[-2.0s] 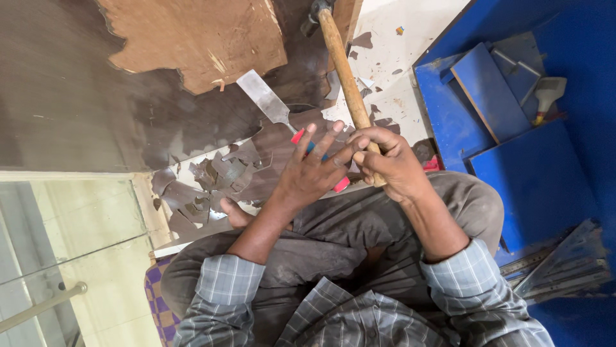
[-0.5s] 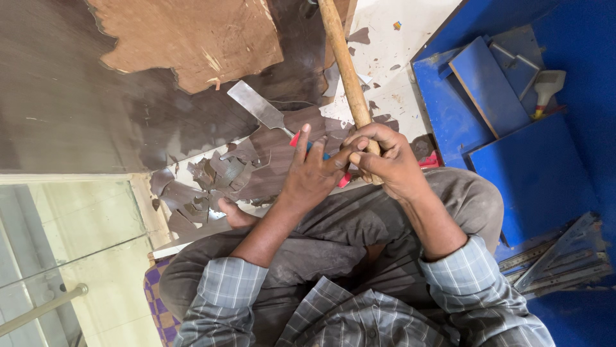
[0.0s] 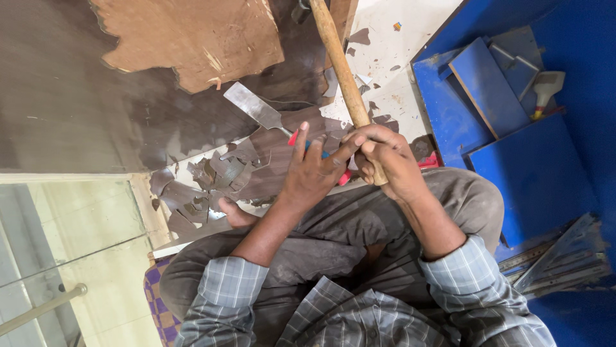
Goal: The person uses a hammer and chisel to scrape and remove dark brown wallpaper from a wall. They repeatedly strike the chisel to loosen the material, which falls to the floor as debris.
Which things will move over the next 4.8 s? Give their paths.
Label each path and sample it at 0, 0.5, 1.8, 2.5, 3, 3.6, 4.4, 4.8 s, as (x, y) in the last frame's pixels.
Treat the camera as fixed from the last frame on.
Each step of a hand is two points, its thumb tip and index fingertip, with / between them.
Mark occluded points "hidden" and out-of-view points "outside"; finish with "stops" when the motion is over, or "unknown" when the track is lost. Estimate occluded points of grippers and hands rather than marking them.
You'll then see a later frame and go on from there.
ball-peen hammer with wooden handle: (345, 75) (353, 68) (408, 60) (442, 58) (497, 62) (482, 71) (472, 43) (438, 56)
chisel with blue and red handle: (289, 134) (296, 138) (295, 134) (288, 114) (392, 43) (391, 28) (385, 11) (387, 25)
left hand: (337, 153)/(349, 135) (342, 165)/(341, 162) (306, 144)/(302, 128) (308, 123)/(296, 104) (397, 66)/(401, 37) (390, 47)/(400, 21) (376, 26)/(392, 7) (380, 38)/(395, 19)
right hand: (366, 145)/(352, 139) (354, 146)/(355, 136) (379, 119)/(386, 114) (399, 112)/(411, 103) (431, 105)/(439, 108) (428, 103)/(436, 105) (412, 109)/(424, 107) (400, 111)/(408, 114)

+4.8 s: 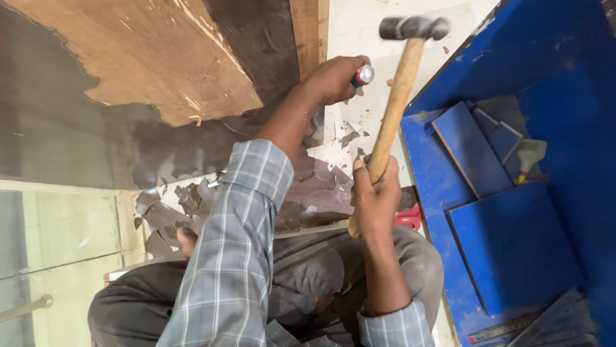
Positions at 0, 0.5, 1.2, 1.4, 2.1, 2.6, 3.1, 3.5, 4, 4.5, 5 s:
ball-peen hammer with wooden handle: (393, 114) (424, 121) (411, 135) (405, 132) (400, 139) (392, 145) (400, 145) (391, 139) (408, 133) (422, 126) (426, 124)
chisel with blue and red handle: (358, 78) (360, 72) (361, 71) (364, 71) (366, 80) (369, 80) (368, 75) (368, 71) (369, 68) (369, 61) (370, 56)
left hand: (351, 90)/(366, 73) (351, 83)/(369, 67) (352, 83)/(369, 63) (352, 86)/(371, 66) (358, 89)/(374, 71) (357, 87)/(375, 72) (356, 84)/(374, 67) (356, 80)/(374, 63) (361, 82)/(375, 58) (367, 74)/(374, 49) (370, 71)/(368, 46)
right hand: (357, 162)/(366, 165) (367, 168)/(377, 168) (367, 180)/(377, 178) (360, 181)/(371, 176) (362, 179)/(370, 178) (359, 180)/(369, 180) (365, 176)/(373, 181) (359, 174)/(368, 175) (368, 175)/(379, 174) (373, 171)/(383, 171) (376, 164)/(385, 166)

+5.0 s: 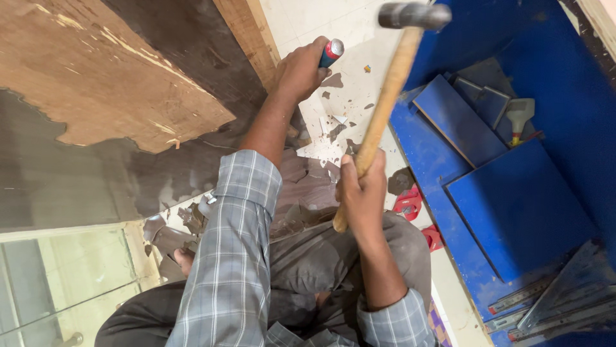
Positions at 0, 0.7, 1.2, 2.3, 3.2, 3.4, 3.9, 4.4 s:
ball-peen hammer with wooden handle: (382, 112) (365, 117) (368, 106) (340, 117) (349, 119) (348, 105) (324, 116) (329, 122)
chisel with blue and red handle: (326, 58) (325, 53) (328, 53) (318, 60) (300, 62) (296, 62) stops
left hand: (330, 72)/(323, 49) (331, 65)/(322, 43) (332, 66)/(324, 43) (324, 69)/(317, 45) (310, 70)/(299, 48) (307, 72)/(294, 48) (303, 69)/(291, 47) (305, 73)/(294, 49)
right hand: (343, 158)/(353, 158) (339, 151)/(347, 149) (337, 148)/(347, 146) (321, 152)/(331, 149) (327, 154)/(337, 152) (324, 151)/(339, 144) (313, 158)/(328, 151) (315, 161)/(327, 158)

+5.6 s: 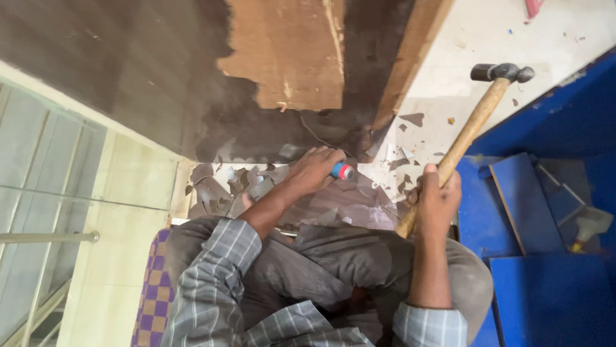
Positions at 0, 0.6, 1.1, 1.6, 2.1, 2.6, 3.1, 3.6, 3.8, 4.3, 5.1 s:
ball-peen hammer with wooden handle: (459, 145) (394, 150) (378, 153) (378, 152) (373, 163) (376, 177) (348, 182) (351, 183) (371, 182) (349, 184) (367, 175)
chisel with blue and red handle: (335, 169) (281, 89) (271, 68) (267, 52) (278, 55) (288, 50) (290, 45) (289, 46) (291, 45) (286, 45) (285, 45)
left hand: (334, 177)/(342, 160) (305, 129)/(315, 126) (309, 103)/(313, 97) (300, 80)/(303, 70) (304, 77)/(309, 62) (309, 70)/(314, 53) (308, 62)/(316, 46) (309, 63)/(316, 47) (309, 63)/(316, 47) (305, 62)/(312, 47) (303, 61)/(308, 45)
right hand: (430, 166)/(431, 173) (373, 174)/(378, 176) (361, 171)/(365, 172) (362, 172)/(366, 173) (345, 184)/(347, 187) (344, 190)/(348, 191) (329, 192)/(330, 193) (333, 190)/(333, 193) (339, 188)/(340, 193) (332, 190)/(334, 193) (348, 180)/(346, 188)

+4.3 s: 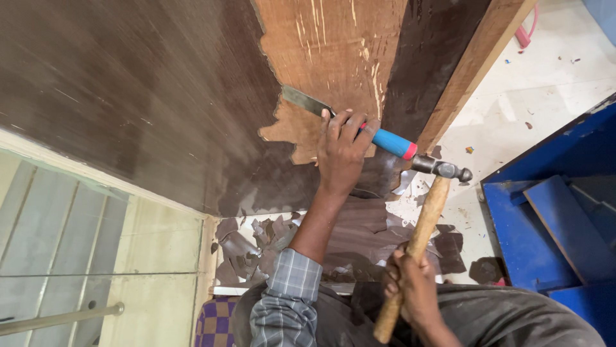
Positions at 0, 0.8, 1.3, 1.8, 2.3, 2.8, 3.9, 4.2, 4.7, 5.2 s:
ball-peen hammer with wooden handle: (417, 246) (440, 237) (416, 240) (417, 241) (435, 241) (426, 238) (430, 235) (423, 238) (448, 236) (419, 220)
chisel with blue and red handle: (347, 121) (347, 122) (301, 119) (344, 123) (343, 123) (343, 122) (340, 122) (341, 122) (341, 120) (338, 117)
left hand: (367, 135)/(375, 121) (366, 135)/(372, 121) (319, 124)/(323, 112) (366, 138)/(372, 124) (364, 135)/(371, 122) (365, 132)/(369, 120) (359, 133)/(365, 119) (355, 131)/(365, 117) (357, 130)/(365, 116) (357, 124)/(362, 110)
right hand: (401, 254)/(402, 257) (419, 244)/(417, 252) (400, 247)/(400, 251) (401, 251)/(401, 256) (416, 252)/(416, 254) (402, 256)/(403, 257) (410, 250)/(411, 252) (404, 251)/(404, 253) (412, 245)/(413, 251) (402, 234)/(404, 242)

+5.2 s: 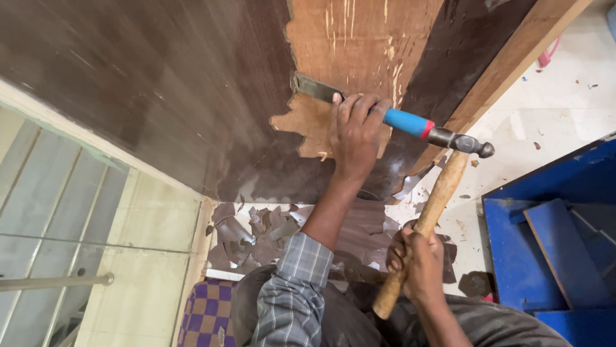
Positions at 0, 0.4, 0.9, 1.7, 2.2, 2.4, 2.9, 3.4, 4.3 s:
ball-peen hammer with wooden handle: (428, 220) (415, 223) (439, 228) (445, 243) (430, 246) (405, 248) (409, 244) (435, 243) (423, 246)
chisel with blue and red handle: (362, 106) (333, 107) (365, 119) (359, 125) (361, 127) (361, 126) (342, 121) (369, 129) (361, 126)
left hand: (380, 116)/(387, 102) (354, 115)/(360, 99) (381, 130)/(390, 116) (372, 138)/(382, 127) (372, 137)/(383, 127) (374, 138)/(384, 126) (357, 128)/(363, 117) (384, 143)/(391, 130) (375, 138)/(384, 127)
right hand: (409, 231)/(410, 239) (400, 236)/(402, 242) (419, 238)/(417, 242) (412, 254)/(411, 251) (401, 257)/(400, 256) (387, 257)/(388, 256) (389, 252)/(389, 254) (409, 250)/(408, 250) (396, 254)/(397, 255)

